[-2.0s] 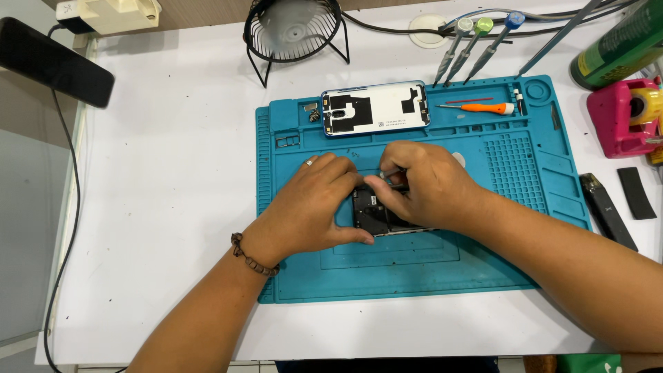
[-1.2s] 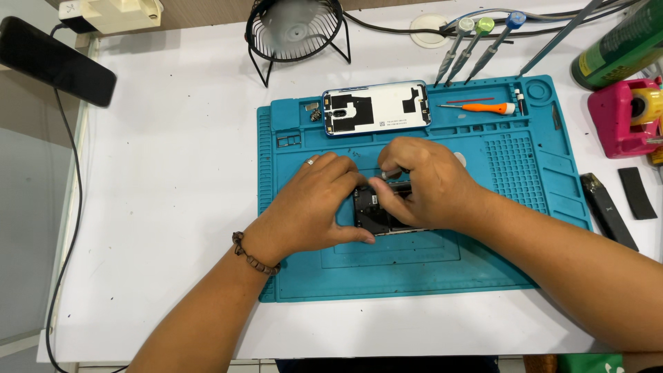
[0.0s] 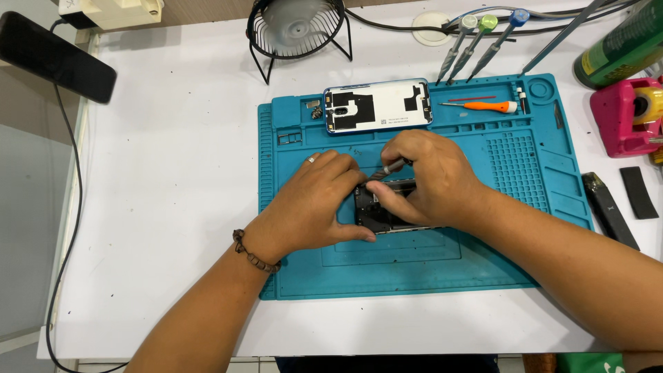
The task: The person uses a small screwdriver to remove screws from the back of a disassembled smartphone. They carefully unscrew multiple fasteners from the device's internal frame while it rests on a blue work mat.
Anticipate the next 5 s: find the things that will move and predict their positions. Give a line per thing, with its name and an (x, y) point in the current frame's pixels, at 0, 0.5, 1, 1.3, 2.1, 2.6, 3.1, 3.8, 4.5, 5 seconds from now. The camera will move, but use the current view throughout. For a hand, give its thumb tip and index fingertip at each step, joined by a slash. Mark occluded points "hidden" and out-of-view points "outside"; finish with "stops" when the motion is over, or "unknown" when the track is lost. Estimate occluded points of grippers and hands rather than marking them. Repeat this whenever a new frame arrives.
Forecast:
grey precision screwdriver: (391, 168) (391, 167) (391, 166) (392, 166) (392, 166) (393, 165) (394, 163) (402, 150) (402, 150) (393, 166)
left hand: (373, 241)/(362, 185) (372, 239)/(361, 186) (367, 234)/(355, 193) (369, 235)/(354, 194) (363, 228)/(353, 196) (364, 226)/(354, 196) (365, 227)/(353, 197) (357, 193)/(355, 168) (357, 152)/(359, 151) (360, 222)/(364, 180)
right hand: (373, 173)/(385, 152) (377, 171)/(385, 152) (376, 167)/(388, 153) (375, 172)/(384, 152) (380, 171)/(386, 153) (377, 171)/(389, 154) (377, 168)/(394, 152) (392, 151)/(412, 133) (391, 148)/(411, 135) (382, 170)/(394, 155)

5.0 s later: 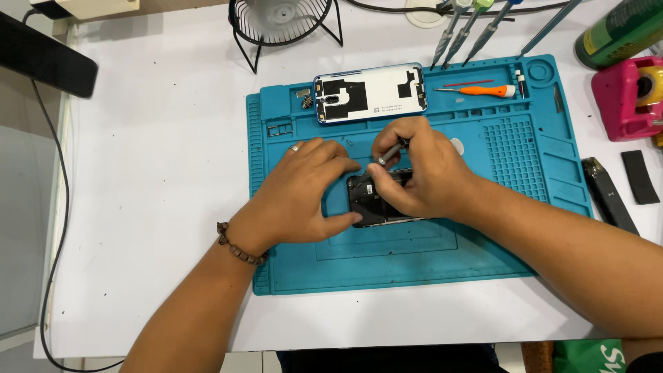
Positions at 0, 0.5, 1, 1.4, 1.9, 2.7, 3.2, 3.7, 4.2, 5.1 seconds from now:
grey precision screwdriver: (386, 156) (381, 167) (377, 165) (378, 167) (378, 167) (377, 171) stops
left hand: (353, 215)/(357, 172) (363, 230)/(353, 176) stops
right hand: (375, 160)/(387, 145) (364, 166)/(380, 159) (369, 170)/(371, 156) (363, 173)/(379, 160) (362, 171)/(380, 161) (365, 171)/(376, 163) (365, 175)/(374, 166) (363, 178)/(381, 161) (363, 176)/(371, 165) (359, 176)/(379, 165)

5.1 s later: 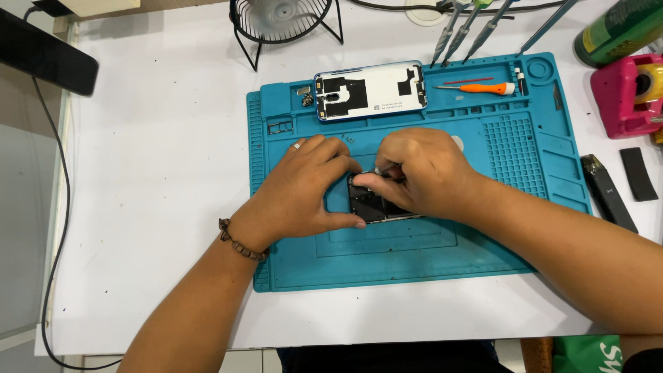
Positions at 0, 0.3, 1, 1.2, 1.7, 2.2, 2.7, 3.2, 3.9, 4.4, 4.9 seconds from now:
left hand: (363, 228)/(357, 174) (363, 227)/(359, 175) (361, 226)/(357, 174) (362, 227)/(357, 174) (361, 229)/(356, 175) (364, 230)/(357, 174) (361, 226)/(358, 177) (358, 227)/(357, 173) (343, 183)/(347, 174) stops
right hand: (360, 173)/(379, 162) (365, 170)/(371, 158) (366, 168)/(375, 157) (369, 169)/(370, 153) (366, 166)/(379, 155) (362, 186)/(374, 162) (371, 167)/(381, 153) (372, 164)/(382, 153) (373, 164)/(385, 150) (374, 162)/(389, 151) (377, 161)/(383, 148)

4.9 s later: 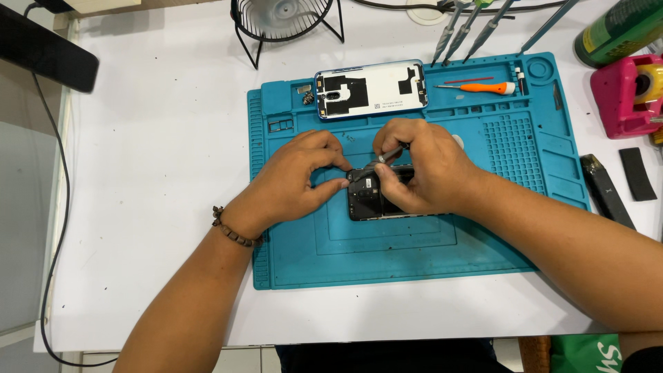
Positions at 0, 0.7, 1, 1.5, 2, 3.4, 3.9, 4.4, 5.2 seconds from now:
grey precision screwdriver: (385, 156) (383, 160) (383, 162) (381, 164) (382, 164) (381, 164) (381, 162) (382, 157) (377, 143)
left hand: (345, 181)/(349, 172) (346, 181)/(346, 173) (346, 181)/(346, 173) (345, 181)/(347, 172) (345, 181)/(347, 172) (344, 182)/(348, 173) (342, 182)/(346, 172) (337, 176)/(347, 171) (333, 173)/(351, 164)
right hand: (377, 159)/(384, 146) (369, 161)/(384, 150) (370, 158)/(383, 150) (369, 167)/(378, 157) (368, 163)/(383, 153) (368, 165)/(384, 159) (378, 163)/(383, 152) (377, 155)/(386, 148) (380, 135)/(392, 124)

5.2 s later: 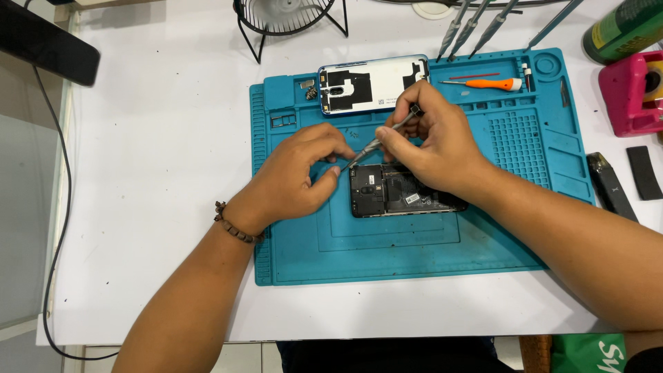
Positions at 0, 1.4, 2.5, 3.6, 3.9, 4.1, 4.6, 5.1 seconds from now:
grey precision screwdriver: (381, 139) (388, 168) (374, 190) (374, 191) (377, 189) (379, 187) (372, 196) (372, 192)
left hand: (336, 169)/(355, 160) (344, 144)/(343, 147) (351, 198)/(358, 165) stops
right hand: (384, 131)/(396, 120) (383, 160)/(391, 157) (360, 186)/(372, 185) (368, 189)/(372, 188) (362, 193)/(375, 181) (364, 183)/(382, 180) (369, 195)/(370, 192) (372, 189)/(372, 192)

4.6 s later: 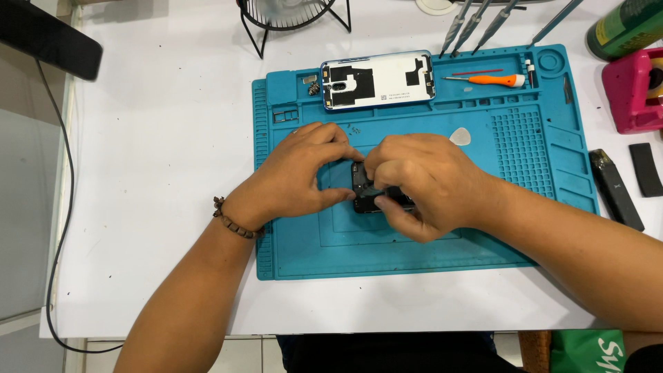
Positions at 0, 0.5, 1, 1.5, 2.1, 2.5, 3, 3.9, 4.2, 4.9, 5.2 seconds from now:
right hand: (372, 190)/(373, 186) (375, 184)/(375, 187) (369, 181)/(384, 183) (380, 185)/(373, 185) (373, 185)/(375, 187) (370, 181)/(385, 184) (367, 198)/(372, 191) (366, 186)/(385, 188) (370, 187)/(374, 196) (368, 189)/(373, 190) (368, 185)/(386, 185)

